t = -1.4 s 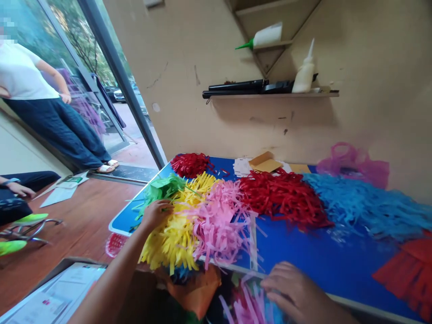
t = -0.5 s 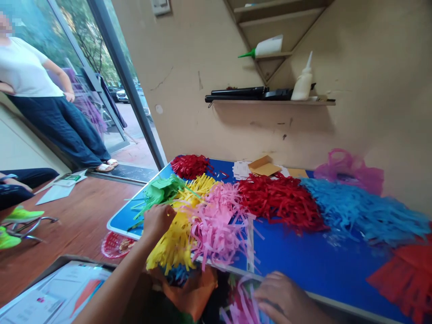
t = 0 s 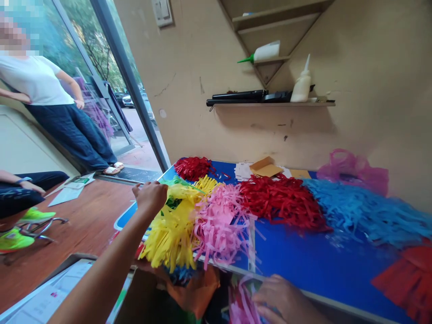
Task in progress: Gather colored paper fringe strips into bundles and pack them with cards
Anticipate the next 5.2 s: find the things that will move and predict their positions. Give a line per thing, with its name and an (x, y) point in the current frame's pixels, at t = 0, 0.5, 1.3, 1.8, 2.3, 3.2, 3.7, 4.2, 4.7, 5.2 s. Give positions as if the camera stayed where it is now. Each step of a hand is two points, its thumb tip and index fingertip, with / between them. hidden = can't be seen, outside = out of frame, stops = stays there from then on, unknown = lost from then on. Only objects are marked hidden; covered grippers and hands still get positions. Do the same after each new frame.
yellow paper fringe sheet: (177, 193) (183, 166) (269, 231) (281, 244) (283, 245) (284, 244) (285, 242) (282, 239) (283, 235) (282, 240)
string of colored paper tassels: (244, 304) (250, 303) (292, 303) stops
left hand: (164, 189)/(166, 196) (177, 150)/(178, 153) (265, 250)/(276, 247) (278, 264)/(288, 264) (272, 247)/(274, 251) (273, 235)/(272, 234) (271, 245)/(274, 246) (273, 234)/(268, 241) (271, 236)/(275, 239) (273, 239)/(274, 245)
right hand: (258, 309)/(253, 310) (268, 315)/(259, 308) (324, 231)/(309, 228) (312, 256)/(307, 248) (296, 252)/(300, 264) (294, 237)/(296, 237) (307, 256)/(297, 247) (294, 237)/(296, 242) (293, 242)/(293, 240) (293, 243)/(292, 247)

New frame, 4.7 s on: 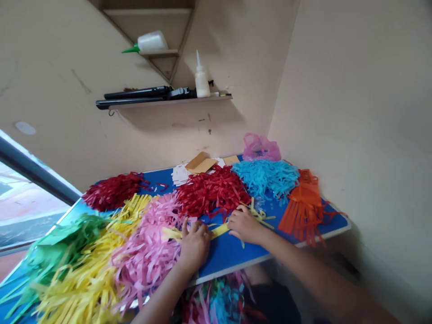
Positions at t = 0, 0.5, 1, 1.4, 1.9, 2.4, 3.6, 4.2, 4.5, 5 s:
yellow paper fringe sheet: (219, 230) (220, 235) (221, 235) (219, 236) (221, 237) (221, 235) (236, 282) (238, 288) (234, 283) (239, 300)
left hand: (208, 237)/(214, 238) (210, 240)/(214, 244) (209, 238)/(207, 245) (209, 240)/(215, 242) (209, 241)/(213, 243) (209, 237)/(214, 237) (225, 273)/(232, 271) (228, 281)/(235, 277) (223, 276)/(230, 275) (227, 289)/(233, 283)
right hand: (228, 232)/(229, 230) (228, 233)/(229, 236) (235, 226)/(236, 230) (228, 233)/(229, 234) (229, 233)/(231, 235) (231, 229)/(230, 229) (231, 268)/(230, 276) (234, 285)/(233, 287) (231, 282)/(235, 280) (232, 288)/(236, 283)

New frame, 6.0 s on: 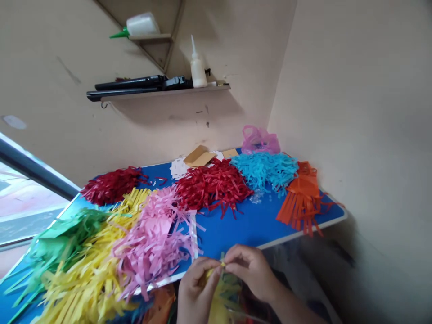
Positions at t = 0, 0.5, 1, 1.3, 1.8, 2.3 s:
yellow paper fringe sheet: (219, 290) (217, 298) (220, 297) (220, 296) (221, 301) (225, 300)
left hand: (221, 267)/(222, 271) (223, 274)/(225, 280) (220, 272)/(224, 272) (219, 273)/(223, 275) (223, 278)/(224, 281) (220, 281)/(228, 280)
right hand: (224, 269)/(225, 266) (229, 272)/(228, 276) (228, 268)/(227, 266) (227, 269)/(228, 267) (226, 275)/(230, 279) (233, 274)/(229, 278)

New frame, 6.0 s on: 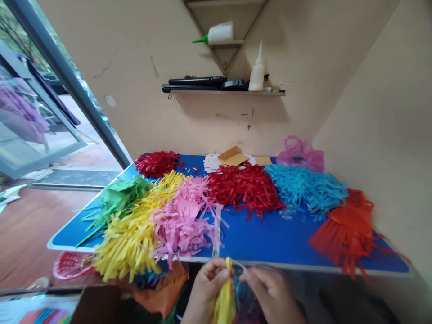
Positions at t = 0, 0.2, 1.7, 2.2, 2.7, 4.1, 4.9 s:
yellow paper fringe sheet: hidden (226, 295) (207, 284) stops
green paper fringe sheet: hidden hidden (125, 193) (121, 195) (189, 202) (219, 222) (243, 229)
string of colored paper tassels: (244, 293) (243, 295) (235, 284) stops
right hand: (244, 270)/(239, 286) (244, 273)/(243, 295) (145, 302)/(144, 268) unknown

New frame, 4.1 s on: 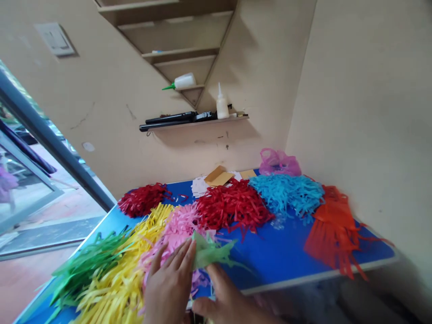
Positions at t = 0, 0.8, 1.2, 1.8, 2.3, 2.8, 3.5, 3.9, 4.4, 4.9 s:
green paper fringe sheet: (209, 252) (239, 252) (240, 259) (241, 259) (240, 257) (241, 251) (244, 247) (243, 245) (244, 255) (243, 252)
left hand: (189, 262)/(201, 240) (245, 278)/(248, 264) (226, 262)/(228, 264) (227, 257)/(225, 264) (233, 265)/(236, 264) (228, 259)/(233, 257) (230, 246)/(232, 246) (235, 248)/(237, 249) (229, 259)/(231, 264) (230, 253)/(229, 256)
right hand: (189, 309)/(191, 264) (261, 284)/(251, 261) (249, 252)/(250, 256) (247, 252)/(250, 253) (254, 271)/(247, 263) (251, 261)/(250, 255) (250, 242)/(252, 238) (247, 245)/(248, 247) (256, 255)/(258, 257) (255, 249)/(258, 250)

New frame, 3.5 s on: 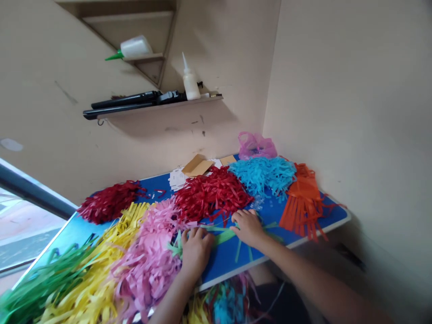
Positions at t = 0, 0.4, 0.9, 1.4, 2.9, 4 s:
green paper fringe sheet: (224, 236) (223, 234) (225, 244) (224, 241) (222, 244) (240, 295)
left hand: (210, 239)/(213, 238) (215, 240)/(218, 240) (210, 252)/(213, 255) (211, 245)/(210, 248) (212, 251)/(222, 249) (217, 287)/(231, 282)
right hand: (230, 230)/(232, 226) (227, 234)/(229, 235) (236, 241)/(239, 242) (235, 236)/(238, 236) (232, 241)/(231, 243) (232, 292)/(235, 292)

